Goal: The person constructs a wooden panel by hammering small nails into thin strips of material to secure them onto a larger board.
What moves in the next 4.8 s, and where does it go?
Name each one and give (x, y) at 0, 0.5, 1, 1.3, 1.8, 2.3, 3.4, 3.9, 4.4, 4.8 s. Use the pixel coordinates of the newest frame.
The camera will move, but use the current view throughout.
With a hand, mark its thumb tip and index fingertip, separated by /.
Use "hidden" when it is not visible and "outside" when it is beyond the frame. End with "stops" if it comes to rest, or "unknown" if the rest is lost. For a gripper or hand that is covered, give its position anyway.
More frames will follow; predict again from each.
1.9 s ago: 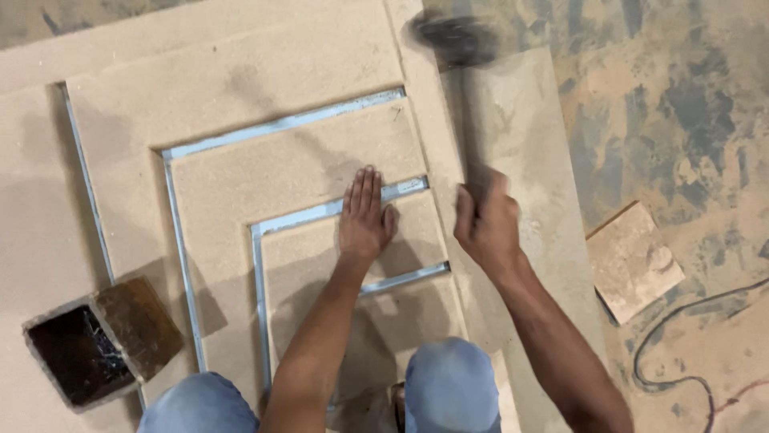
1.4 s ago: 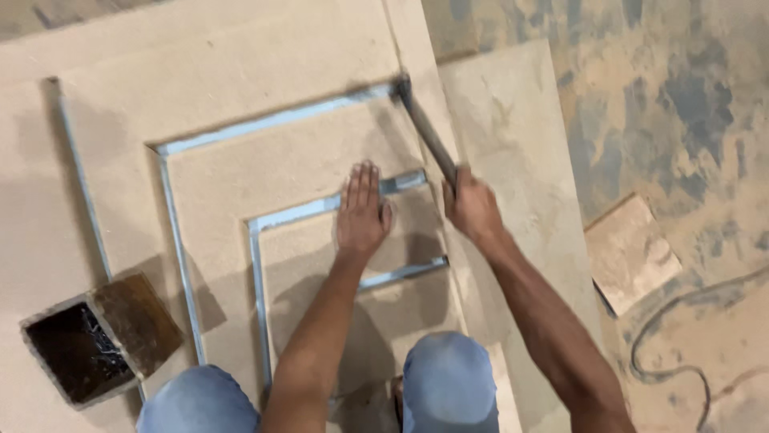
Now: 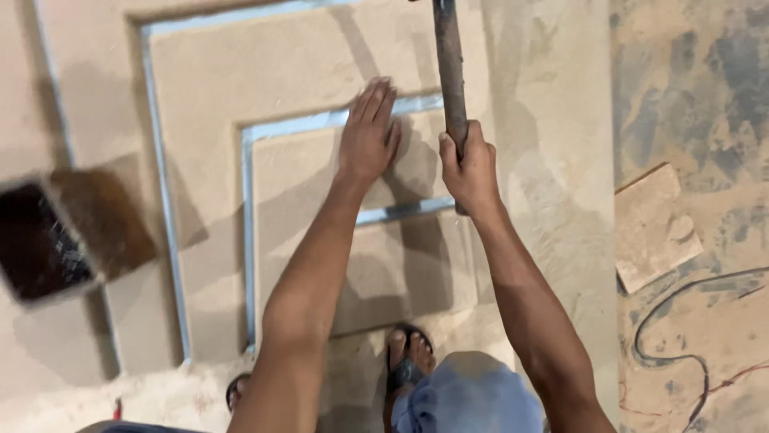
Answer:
ball-peen hammer with wooden handle: (452, 78) (375, 159) (375, 158) (373, 161) (377, 156) (375, 148) (342, 31) (337, 27) (349, 20) (345, 51)
small steel nail: hidden hidden hidden hidden (164, 140) outside outside outside outside (254, 30)
left hand: (395, 125)/(393, 88) (37, 218)/(6, 203) (88, 218)/(69, 213) (38, 216)/(39, 220) (197, 108)/(200, 114) (284, 11)/(283, 1) (292, 14)/(290, 7) (296, 19)/(292, 11) (292, 20)/(292, 12) (304, 145)/(290, 106)
right hand: (444, 137)/(453, 142) (374, 192)/(375, 200) (373, 187)/(376, 196) (373, 192)/(376, 200) (373, 191)/(378, 201) (374, 188)/(380, 202) (372, 88)/(387, 80) (370, 88)/(387, 81) (376, 90)/(392, 84) (381, 137)/(398, 136)

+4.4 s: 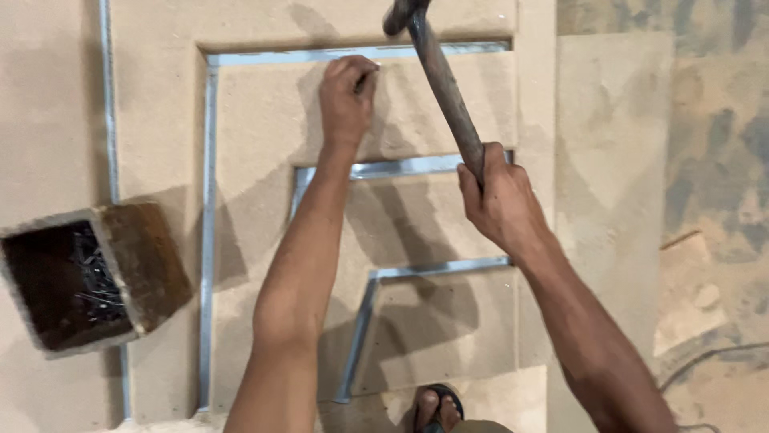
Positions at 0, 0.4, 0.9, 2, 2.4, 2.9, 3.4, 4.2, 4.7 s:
ball-peen hammer with wooden handle: (447, 96) (445, 129) (435, 140) (519, 102) (502, 107) (463, 121) (441, 137) (474, 147) (435, 180)
small steel nail: (376, 66) (373, 109) (373, 109) (373, 109) (373, 109) hidden hidden hidden hidden
left hand: (370, 80)/(372, 73) (363, 201)/(356, 162) (360, 247)/(349, 210) (359, 246)/(349, 208) (360, 245)/(351, 209) (359, 247)/(350, 209) (358, 247)/(348, 211) (360, 248)/(353, 208) (355, 248)/(346, 213)
right hand: (464, 166)/(481, 162) (466, 215)/(483, 215) (459, 205)/(477, 205) (479, 216)/(492, 211) (474, 216)/(489, 211) (441, 214)/(455, 210) (442, 205)/(460, 198) (453, 211)/(467, 207) (430, 246)/(442, 243)

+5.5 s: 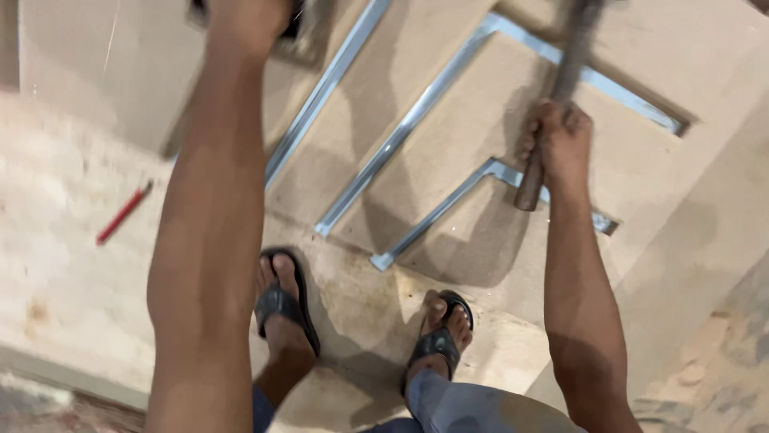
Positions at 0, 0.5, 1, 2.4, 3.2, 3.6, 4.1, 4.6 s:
ball-peen hammer with wooden handle: (564, 87) (565, 73) (556, 88) (416, 216) (373, 239) (357, 247) (413, 260) (454, 245)
right hand: (546, 101)/(542, 114) (542, 100)/(537, 110) (533, 111)/(530, 121) (413, 244)/(421, 250) (411, 288)/(416, 262) (400, 301)/(409, 279) (403, 309)/(415, 288) (419, 320)/(428, 305)

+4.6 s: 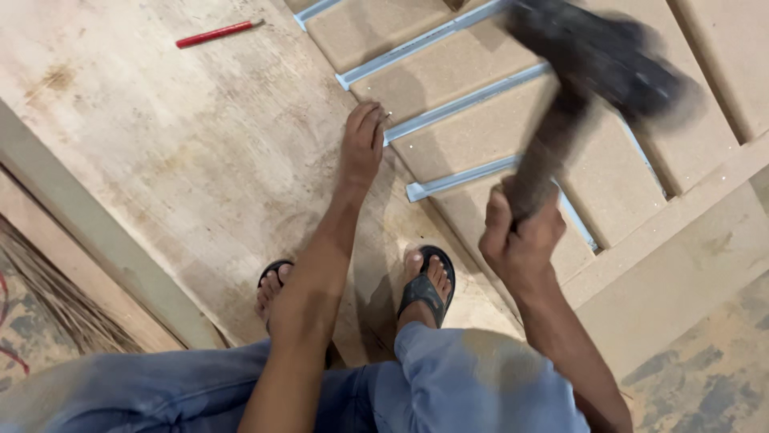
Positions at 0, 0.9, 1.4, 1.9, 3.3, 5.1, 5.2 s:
ball-peen hammer with wooden handle: (556, 126) (551, 188) (425, 148) (414, 139) (410, 155) (670, 22) (641, 20)
left hand: (380, 128)/(378, 112) (363, 188)/(357, 161) (362, 186)/(356, 158) (360, 189)/(356, 162) (361, 189)/(357, 161) outside outside
right hand: (485, 194)/(495, 187) (462, 203)/(474, 194) (435, 203)/(449, 196) (428, 202)/(444, 187) (421, 209)/(434, 201) (633, 13)/(636, 24) (614, 9)/(613, 25)

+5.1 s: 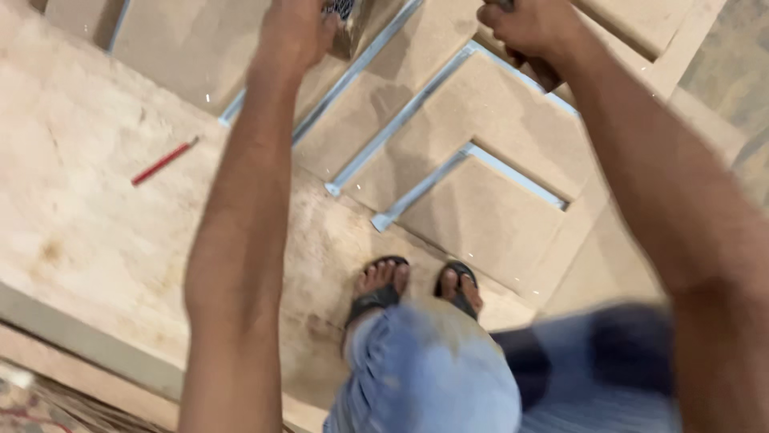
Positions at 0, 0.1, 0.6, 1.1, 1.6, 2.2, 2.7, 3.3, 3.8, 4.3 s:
ball-peen hammer with wooden handle: (511, 18) (490, 22) (460, 105) (462, 109) (464, 115) (463, 109) (475, 108) (478, 79) (489, 67) (514, 59)
small steel nail: hidden hidden hidden hidden (413, 72) (443, 32) stops
right hand: (477, 23)/(487, 28) (464, 23)/(472, 33) (436, 131)/(437, 140) (440, 132)/(440, 142) (445, 133)/(442, 143) (445, 133)/(443, 141) (457, 138)/(455, 145) (484, 126)/(496, 127) (492, 119)/(507, 118) (503, 136)/(520, 134)

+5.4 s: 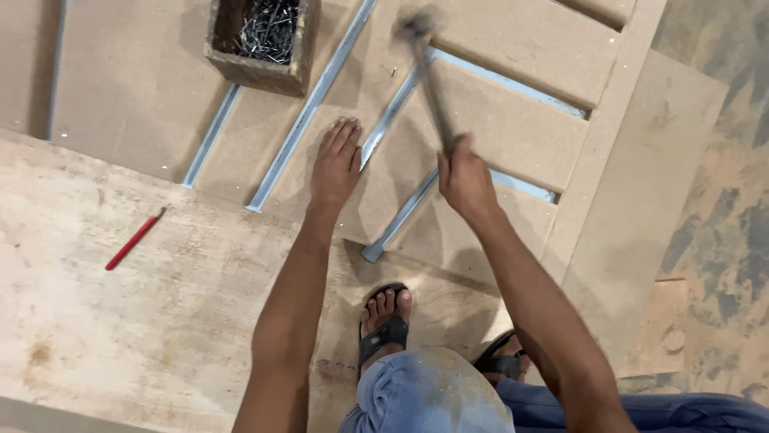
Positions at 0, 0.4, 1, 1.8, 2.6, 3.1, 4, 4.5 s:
ball-peen hammer with wooden handle: (435, 96) (441, 93) (493, 48) (513, 87) (439, 125) (450, 112) stops
small steel nail: hidden hidden hidden hidden hidden hidden (352, 95) (339, 75)
left hand: (359, 150)/(360, 128) (356, 148)/(358, 126) (354, 145)/(356, 125) (357, 150)/(359, 130) (342, 121)/(341, 108) unknown
right hand: (446, 133)/(466, 116) (452, 131)/(468, 119) (470, 130)/(479, 127) (459, 154)/(474, 143) (439, 160)/(447, 160) (440, 155)/(442, 163) stops

